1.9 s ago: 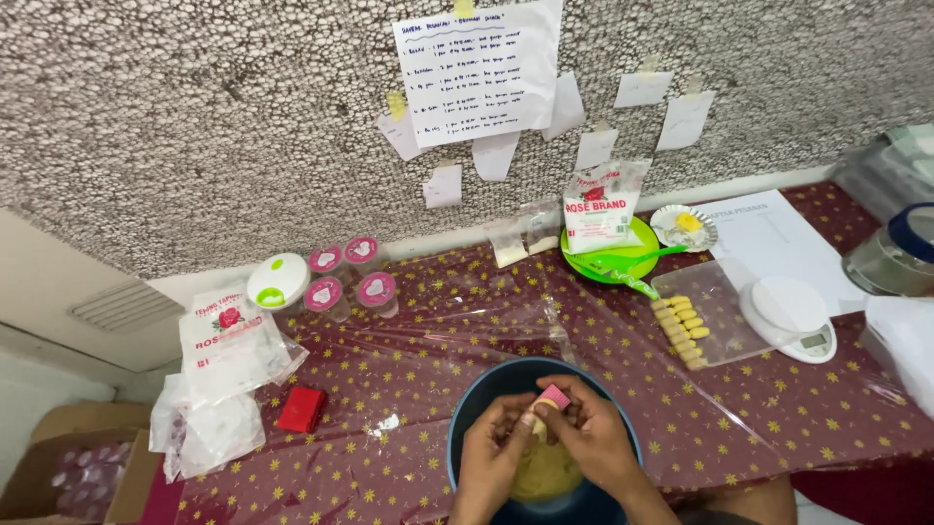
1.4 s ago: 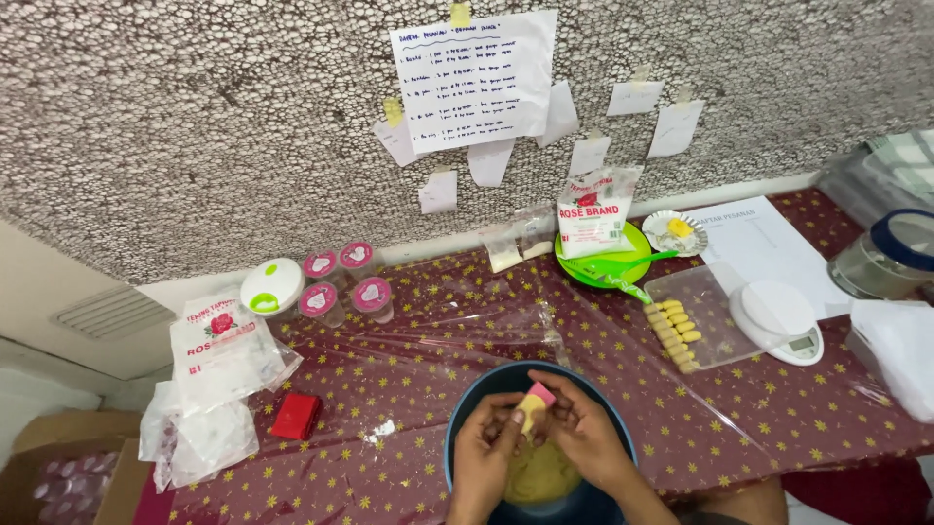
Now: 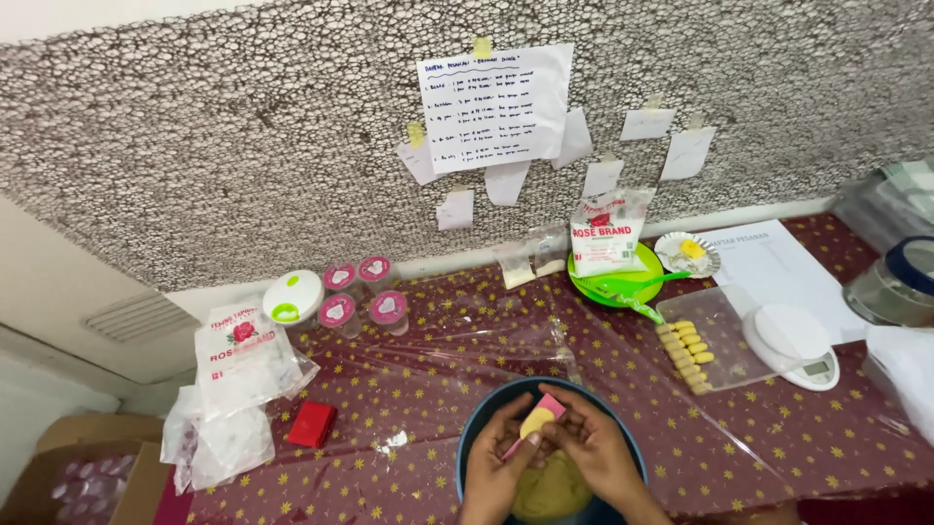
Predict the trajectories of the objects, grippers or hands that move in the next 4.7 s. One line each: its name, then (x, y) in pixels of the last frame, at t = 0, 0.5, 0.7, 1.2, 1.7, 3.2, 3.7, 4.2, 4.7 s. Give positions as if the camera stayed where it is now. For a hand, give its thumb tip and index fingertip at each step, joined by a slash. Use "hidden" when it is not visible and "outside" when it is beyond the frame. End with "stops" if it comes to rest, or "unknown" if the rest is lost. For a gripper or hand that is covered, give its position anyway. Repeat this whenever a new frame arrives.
left hand: (539, 435)/(535, 405) (534, 434)/(538, 421) (528, 429)/(528, 416) (542, 433)/(542, 423) (541, 435)/(546, 417) (536, 432)/(537, 430) (538, 433)/(538, 433) (544, 436)/(541, 417) (542, 436)/(539, 426)
right hand: (542, 429)/(540, 390) (535, 432)/(530, 404) (539, 435)/(533, 393) (542, 427)/(537, 402) (548, 418)/(543, 405) (547, 418)/(536, 408) (543, 424)/(539, 415) (551, 418)/(545, 409) (549, 423)/(542, 401)

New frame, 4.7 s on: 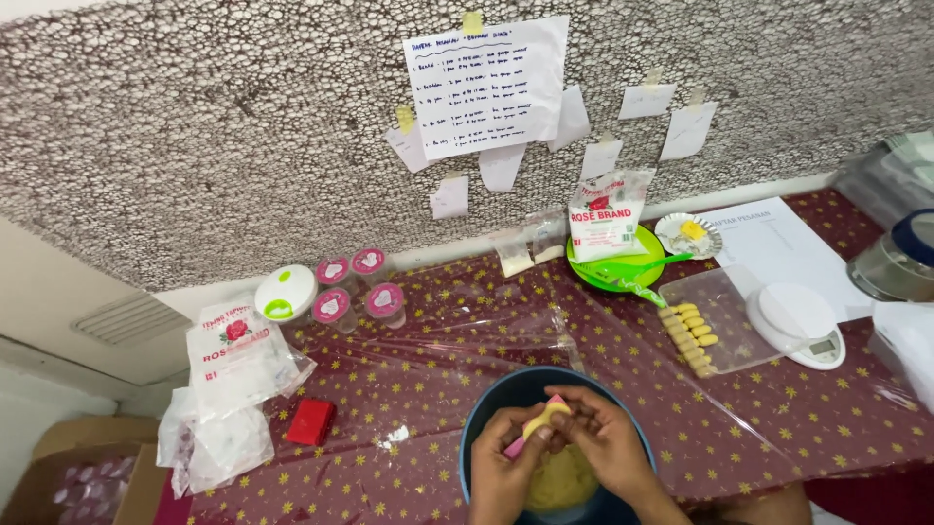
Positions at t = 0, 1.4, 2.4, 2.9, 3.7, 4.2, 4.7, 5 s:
pink ridged plastic dough mold: (549, 410) (540, 423) (532, 437) (537, 429) (534, 427) (539, 428) (522, 409) (534, 418)
small piece of yellow dough: (544, 417) (549, 419) (547, 427) (547, 416) (544, 424) (550, 427) (527, 407) (539, 412)
left hand: (546, 429)/(543, 418) (537, 423)/(539, 416) (547, 429)/(551, 414) (545, 425)/(549, 409) (545, 426)/(549, 422) (540, 426)/(546, 421) (517, 413)/(519, 387) (545, 431)/(536, 390)
right hand: (553, 414)/(545, 392) (558, 402)/(551, 411) (553, 405)/(552, 412) (552, 410)/(556, 422) (550, 409)/(549, 415) (556, 405)/(557, 423) (554, 412)/(550, 421) (554, 403)/(559, 422)

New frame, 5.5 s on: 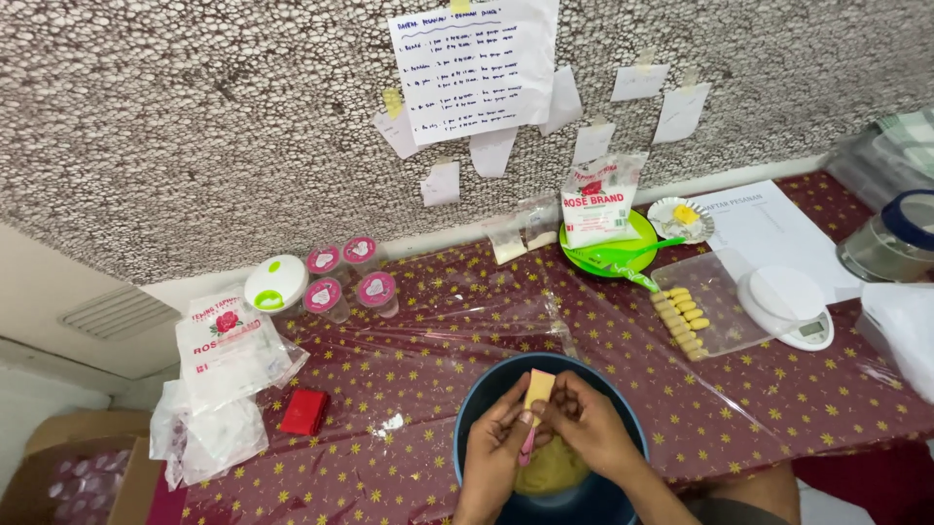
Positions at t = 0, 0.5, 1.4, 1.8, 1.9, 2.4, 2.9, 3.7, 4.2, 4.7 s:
small piece of yellow dough: (539, 391) (537, 395) (541, 398) (543, 390) (544, 386) (554, 392) (559, 391) (560, 389) (568, 394) (568, 386)
left hand: (533, 413)/(529, 374) (520, 402)/(532, 381) (528, 407)/(536, 385) (530, 421)/(531, 377) (534, 416)/(532, 376) (532, 434)/(546, 384) stops
right hand: (535, 401)/(547, 404) (537, 403)/(543, 396) (556, 381)/(549, 388) (528, 413)/(542, 363) (527, 415)/(544, 360) (530, 413)/(552, 351) (539, 402)/(554, 351) (542, 397)/(560, 350) (544, 395)/(556, 354) (549, 389)/(558, 356)

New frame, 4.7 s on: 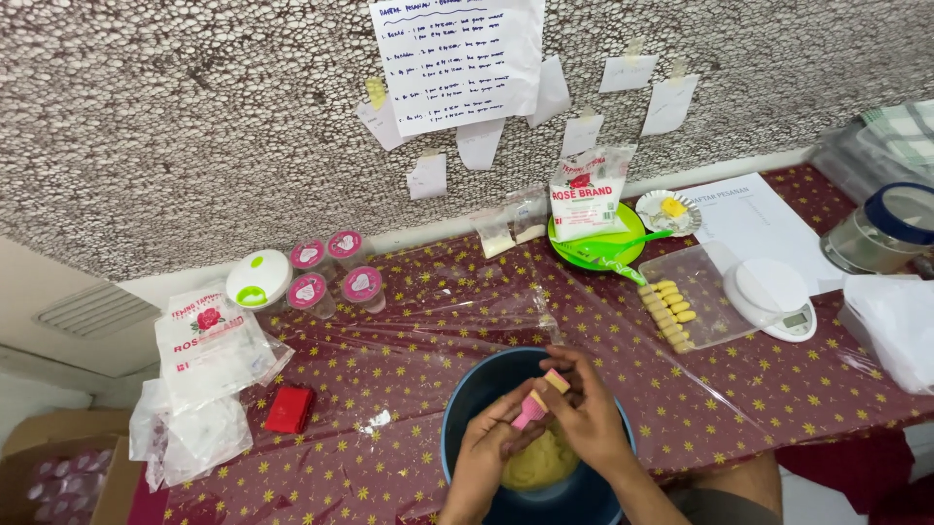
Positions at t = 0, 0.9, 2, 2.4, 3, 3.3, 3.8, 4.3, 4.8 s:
small piece of yellow dough: (556, 382) (559, 382) (540, 378) (547, 380) (540, 375) (536, 372) (540, 376) (535, 378) (529, 379)
left hand: (517, 432)/(532, 381) (519, 426)/(534, 385) (513, 415)/(522, 369) (515, 412)/(528, 375) (512, 415)/(524, 370) (510, 415)/(515, 364) (516, 416)/(523, 369) (527, 414)/(531, 374) (517, 408)/(519, 372)
right hand: (537, 386)/(546, 351) (538, 382)/(545, 353) (540, 380)/(538, 360) (540, 379)/(541, 360) (541, 382)/(540, 363) (538, 384)/(538, 366) (537, 384)/(540, 372) (540, 381)/(553, 388) (535, 393)/(532, 375)

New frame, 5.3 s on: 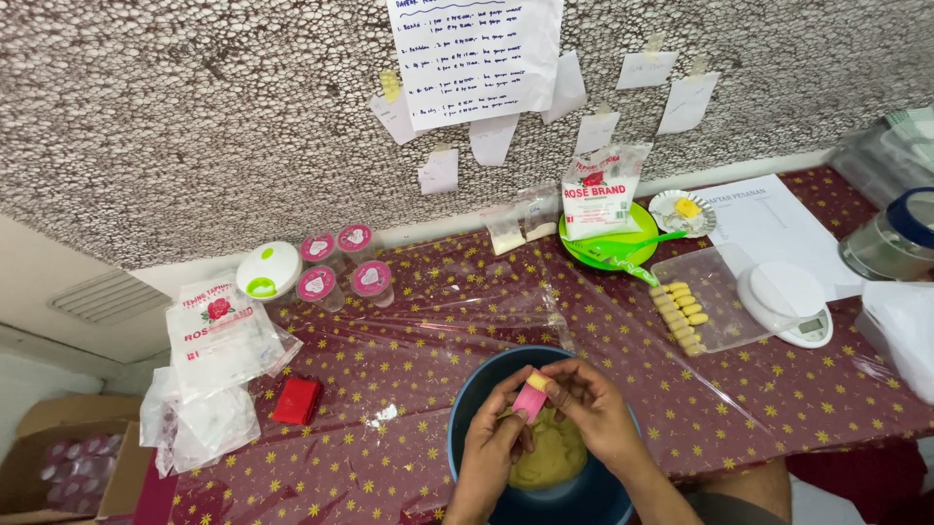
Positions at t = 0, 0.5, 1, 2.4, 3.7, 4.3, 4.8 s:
right hand: (545, 386)/(542, 378) (545, 386)/(537, 375) (548, 383)/(536, 381) (547, 384)/(539, 383) (559, 371)/(545, 371) (548, 382)/(541, 373) (557, 376)/(549, 373)

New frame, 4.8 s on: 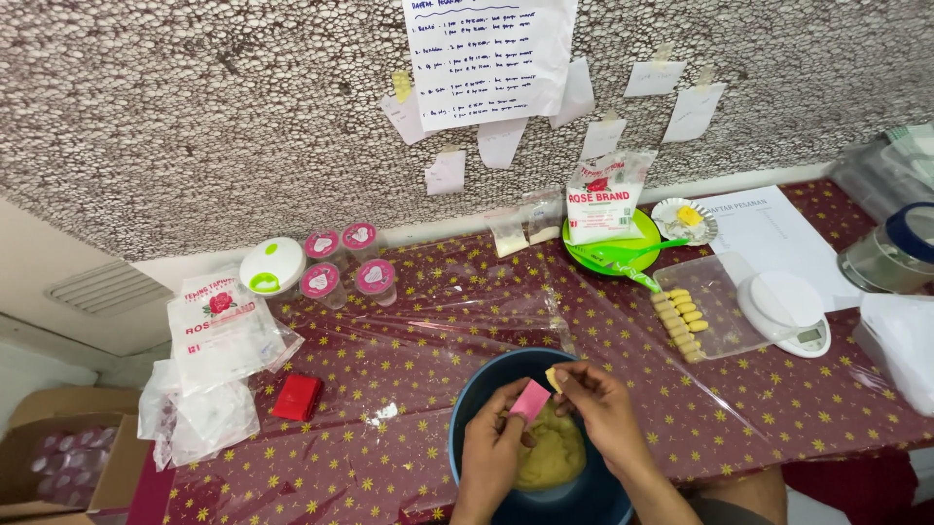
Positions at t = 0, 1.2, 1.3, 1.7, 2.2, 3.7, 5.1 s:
pink ridged plastic dough mold: (530, 401) (501, 394) (499, 393) (499, 392) (499, 392) (497, 391) (474, 395)
small piece of yellow dough: (553, 378) (527, 401) (527, 399) (676, 311) (705, 334) hidden (699, 343)
left hand: (519, 413)/(531, 382) (525, 400)/(518, 396) (526, 399)/(518, 397) (524, 398)/(519, 393) (523, 397)/(519, 389) (519, 397)/(515, 386) (498, 400)/(492, 406)
right hand: (558, 378)/(551, 375) (530, 408)/(517, 398) (533, 404)/(523, 396) (684, 329)/(678, 312) (721, 338)/(703, 333) (701, 331)/(701, 334) (539, 430)/(520, 425)

